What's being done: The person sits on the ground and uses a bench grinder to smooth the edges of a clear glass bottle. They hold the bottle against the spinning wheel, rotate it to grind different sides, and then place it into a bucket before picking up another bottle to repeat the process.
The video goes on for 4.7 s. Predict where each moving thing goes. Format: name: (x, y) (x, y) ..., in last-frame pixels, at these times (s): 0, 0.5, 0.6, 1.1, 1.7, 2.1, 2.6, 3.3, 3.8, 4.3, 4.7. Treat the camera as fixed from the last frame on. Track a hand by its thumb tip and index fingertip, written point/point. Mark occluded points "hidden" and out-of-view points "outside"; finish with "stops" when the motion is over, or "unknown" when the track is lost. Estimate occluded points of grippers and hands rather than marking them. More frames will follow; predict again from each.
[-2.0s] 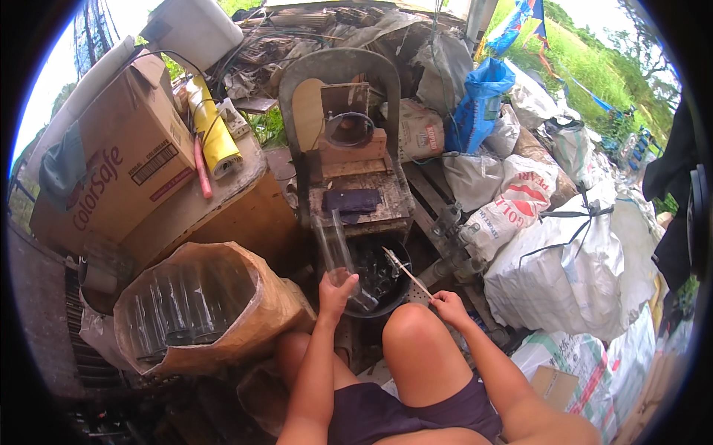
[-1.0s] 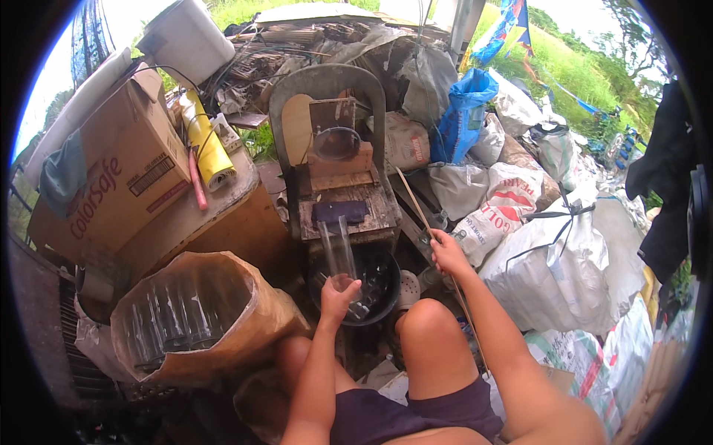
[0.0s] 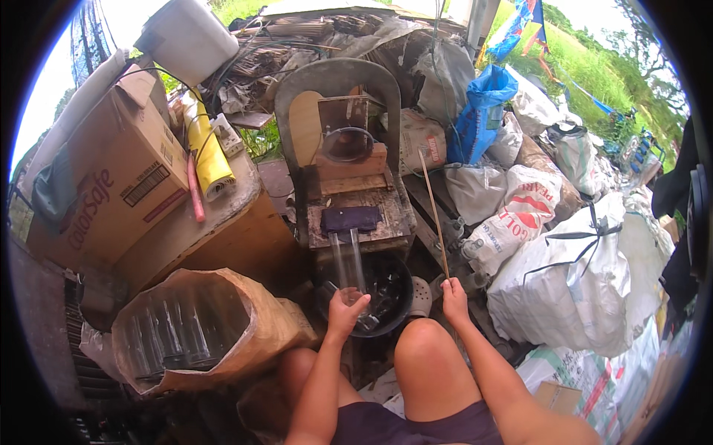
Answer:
clear cut glass cylinder: (348, 264) (350, 263) (351, 264) (348, 265) (359, 261) (428, 267) (482, 322) (446, 309) (446, 310) hidden hidden
thin wooden stick: (440, 239) (421, 248) (412, 234) (376, 202) stops
left hand: (368, 296)/(355, 288) (370, 295)/(357, 288) (371, 296)/(358, 289) (369, 295)/(356, 289) (378, 299)/(365, 286) (381, 305)/(366, 281) (367, 305)/(364, 291) (353, 317)/(352, 307) (357, 320)/(355, 310) (362, 314)/(360, 304) (361, 307)/(359, 299)
right hand: (445, 281)/(442, 288) (448, 267)/(450, 270) (438, 251)/(440, 251) (416, 201)/(418, 197) (366, 290)/(379, 277) (413, 294)/(429, 273) (459, 321)/(478, 319) (432, 310)/(452, 313) (431, 310)/(454, 312) (456, 296)/(463, 294) (474, 243)/(481, 239)

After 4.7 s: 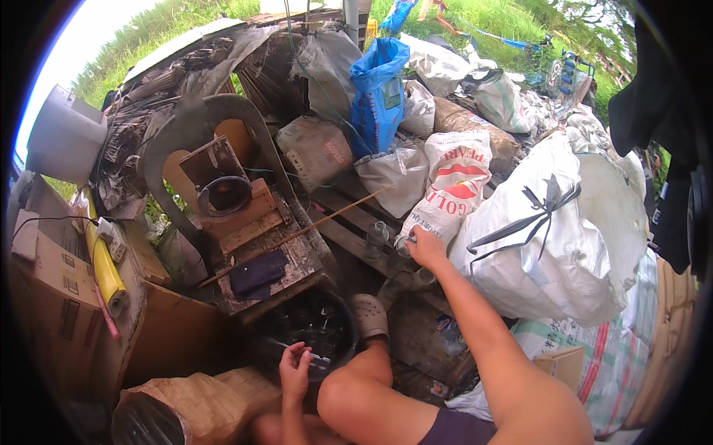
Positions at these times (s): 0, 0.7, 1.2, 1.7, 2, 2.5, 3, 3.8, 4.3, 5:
clear glass bottle: (402, 254) (294, 308) (255, 296) (258, 239) (256, 219) (262, 225) (279, 211) (290, 212) (288, 210) (277, 212)
left hand: (307, 352)/(303, 343) (269, 364)/(293, 313) (263, 327)/(282, 301) (260, 328)/(279, 297) (280, 337)/(301, 302) (276, 333)/(306, 301) (279, 329)/(300, 303) unknown
right hand: (406, 242)/(413, 234) (260, 219)/(268, 226) (283, 358)/(285, 316) (265, 262)/(297, 244) (256, 239)/(284, 227) (261, 240)/(287, 231) (305, 215)/(319, 215) (315, 206)/(329, 204) (305, 208)/(319, 198) (285, 210)/(305, 189)

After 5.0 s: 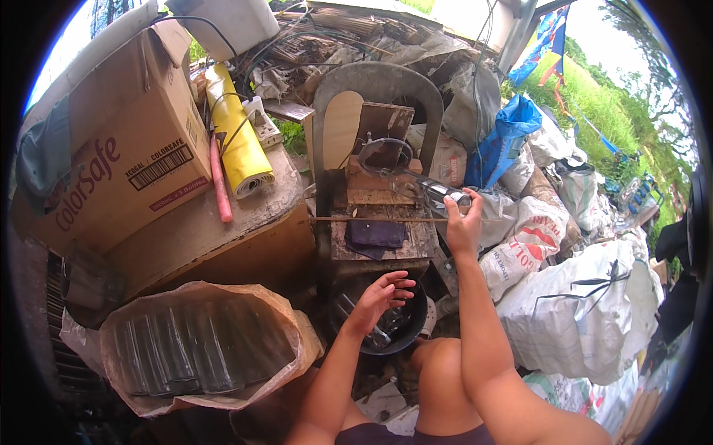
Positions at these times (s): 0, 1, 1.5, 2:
clear glass bottle: (435, 195) (434, 176) (425, 166) (422, 174)
right hand: (448, 197)/(464, 190) (436, 172)/(466, 163) (426, 170)/(457, 149) (430, 176)/(462, 153)

